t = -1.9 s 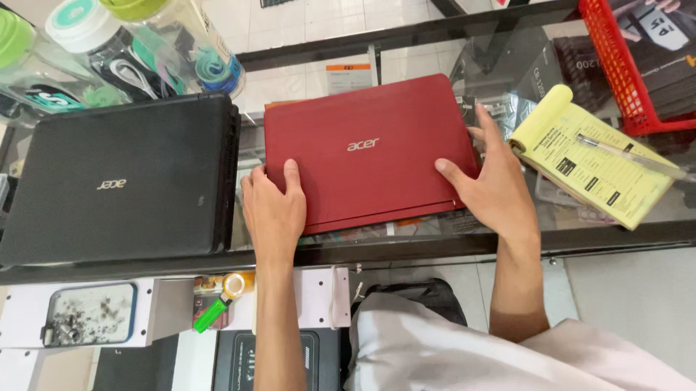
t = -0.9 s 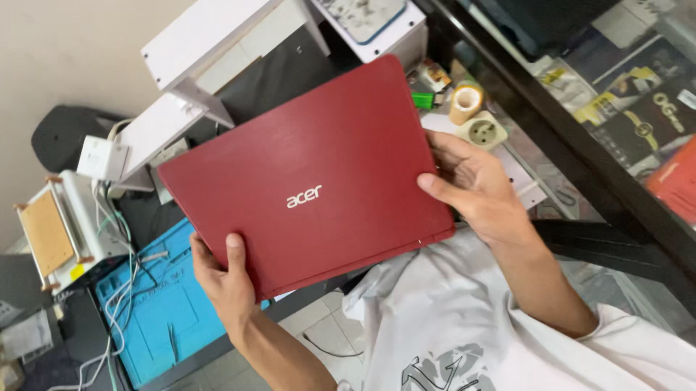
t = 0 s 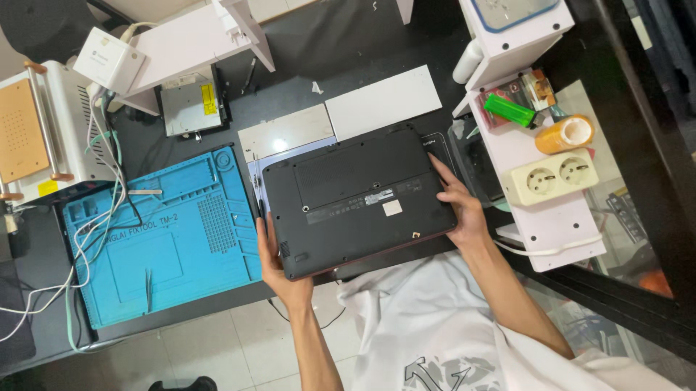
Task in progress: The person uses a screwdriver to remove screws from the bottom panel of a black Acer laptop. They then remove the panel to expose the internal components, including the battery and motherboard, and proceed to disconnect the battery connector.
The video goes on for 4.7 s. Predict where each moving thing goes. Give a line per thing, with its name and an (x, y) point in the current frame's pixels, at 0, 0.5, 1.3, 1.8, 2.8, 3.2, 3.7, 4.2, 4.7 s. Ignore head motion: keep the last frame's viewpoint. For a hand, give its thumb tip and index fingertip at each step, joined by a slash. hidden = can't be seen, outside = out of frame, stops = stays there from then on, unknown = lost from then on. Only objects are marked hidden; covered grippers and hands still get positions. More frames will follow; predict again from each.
red Acer laptop: (357, 200) (357, 172) (359, 155) (358, 156) (356, 146) (355, 146) (354, 146) (356, 145) (349, 154)
small black access panel: (359, 169) (361, 148) (367, 134) (364, 136) (365, 129) (365, 129) (364, 129) (366, 128) (355, 137)
black laptop bottom case: (358, 206) (358, 184) (360, 168) (359, 168) (357, 157) (356, 157) (356, 157) (357, 156) (352, 164)
left hand: (302, 242)/(259, 222) (297, 214)/(276, 196) (316, 187)/(292, 180) (314, 193)/(295, 184) (304, 177)/(292, 170) (304, 178)/(293, 172) (305, 179)/(294, 173) (318, 170)/(304, 157) (354, 133)/(339, 111)
right hand: (443, 199)/(426, 158) (411, 171)/(421, 133) (411, 150)/(429, 122) (426, 153)/(429, 129) (422, 154)/(424, 129) (423, 152)/(424, 129) (420, 150)/(422, 128) (376, 145)/(375, 120) (365, 131)/(376, 90)

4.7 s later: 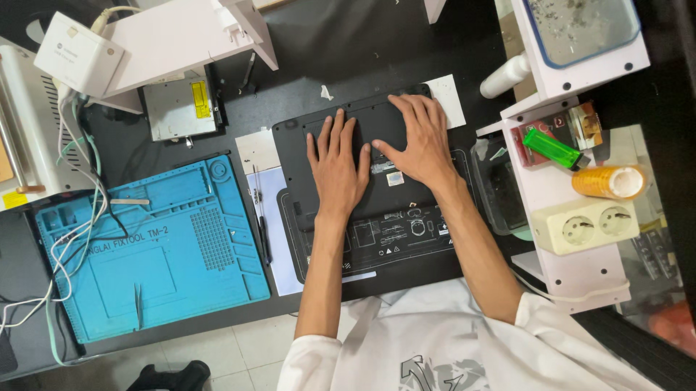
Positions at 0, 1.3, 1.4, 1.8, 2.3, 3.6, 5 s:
thin black pry tool: (258, 230) (258, 230) (258, 230) (251, 216) (251, 212) (389, 69) (356, 66)
left hand: (365, 148)/(350, 121) (220, 207)/(222, 202) (237, 219)/(235, 218) (251, 227)/(245, 221) (249, 220)/(243, 222) (389, 53)/(382, 46) (361, 66)/(355, 61)
right hand: (377, 146)/(394, 99) (366, 128)/(377, 98) (367, 127)/(377, 100) (364, 128)/(379, 104) (368, 126)/(383, 101) (428, 123)/(428, 90) (431, 97)/(427, 80)

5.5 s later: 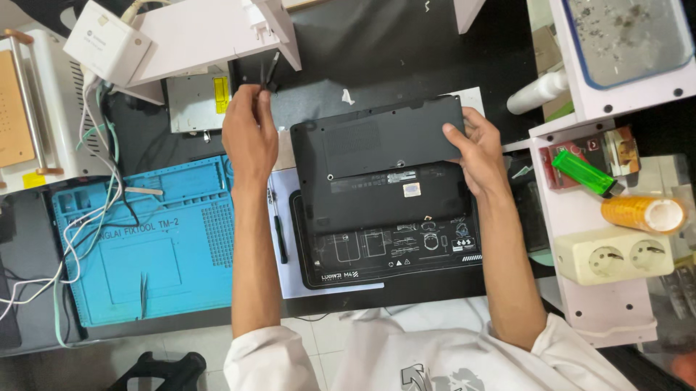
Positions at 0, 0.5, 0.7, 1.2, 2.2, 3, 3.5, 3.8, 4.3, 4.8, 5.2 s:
small black access panel: (394, 138) (393, 140) (394, 139) (385, 108) (383, 60) stops
thin black pry tool: (264, 78) (263, 113) (251, 121) stops
left hand: (265, 94)/(263, 94) (269, 120)/(262, 116) (294, 136)/(304, 132) (295, 129)/(310, 117) (333, 95)/(336, 80) (397, 212)/(363, 160) (402, 237)/(378, 171) (401, 234)/(385, 167) (399, 235)/(392, 166) (374, 208)/(353, 163) (342, 185)/(296, 177)
right hand: (445, 128)/(442, 115) (453, 119)/(450, 111) (464, 120)/(462, 115) (473, 95)/(457, 76) (426, 73)/(424, 52) (408, 232)/(405, 161) (451, 149)/(465, 147) (456, 141)/(464, 149) (453, 143)/(463, 143) (408, 234)/(401, 160) (410, 235)/(402, 164)

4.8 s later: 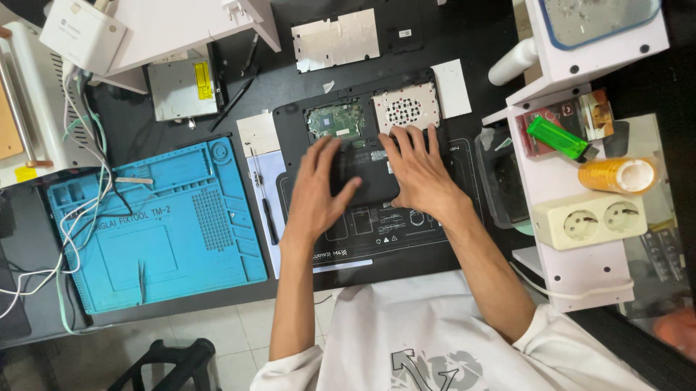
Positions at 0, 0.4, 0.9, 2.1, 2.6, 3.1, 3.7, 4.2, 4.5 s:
black laptop bottom case: (360, 155) (360, 155) (360, 155) (360, 155) (360, 155) (362, 152) (362, 151) (358, 148) (344, 153)
left hand: (359, 183)/(336, 137) (327, 162)/(280, 156) (321, 143)/(282, 155) (346, 105)/(340, 83) (354, 103)/(341, 81) (333, 105)/(315, 91) (327, 101)/(316, 92) (318, 99)/(311, 89) (262, 103)/(251, 86)
right hand: (396, 208)/(385, 133) (398, 210)/(386, 137) (338, 220)/(318, 137) (379, 167)/(390, 119) (383, 198)/(397, 132) (382, 196)/(397, 131) (360, 176)/(395, 120) (365, 151)/(389, 114) (406, 139)/(425, 94)

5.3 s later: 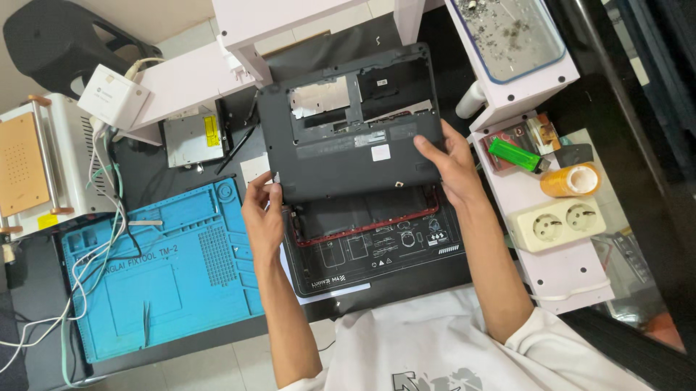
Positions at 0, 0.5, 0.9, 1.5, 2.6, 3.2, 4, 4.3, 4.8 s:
black laptop bottom case: (353, 136) (347, 170) (365, 133) (354, 61) (341, 56) (337, 71) stops
left hand: (278, 184)/(274, 172) (267, 176)/(238, 170) (254, 172)/(261, 158) (278, 102)/(281, 93) (284, 101)/(278, 98) (338, 177)/(335, 165) (355, 227)/(314, 185) (355, 235)/(314, 186) (350, 232)/(316, 186)
right hand: (419, 135)/(413, 123) (464, 117)/(431, 86) (456, 97)/(407, 86) (432, 31)/(395, 28) (412, 54)/(409, 51) (370, 160)/(367, 148) (391, 230)/(382, 167) stops

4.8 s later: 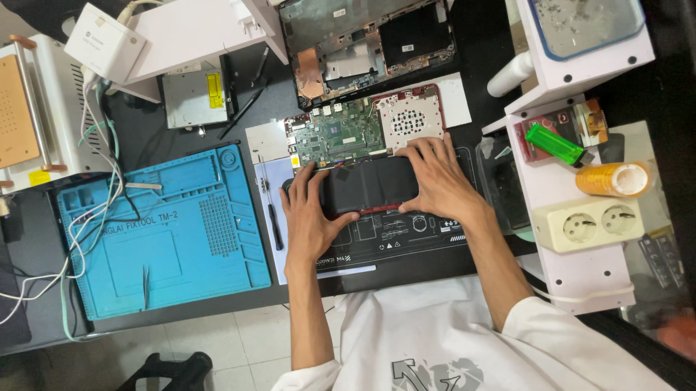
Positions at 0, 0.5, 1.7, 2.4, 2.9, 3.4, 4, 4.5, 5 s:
left hand: (361, 218)/(326, 168) (362, 218)/(331, 168) (362, 219)/(325, 164) (362, 222)/(327, 162) (361, 221)/(331, 164) (361, 220)/(332, 166) (361, 219)/(328, 165) (355, 220)/(327, 171) (297, 208)/(273, 192)
right hand: (403, 214)/(400, 152) (349, 204)/(348, 165) (342, 195)/(339, 148) (341, 196)/(345, 142) (341, 195)/(345, 144) (342, 195)/(346, 145) (347, 193)/(340, 148) (371, 211)/(369, 158) (381, 217)/(371, 163)

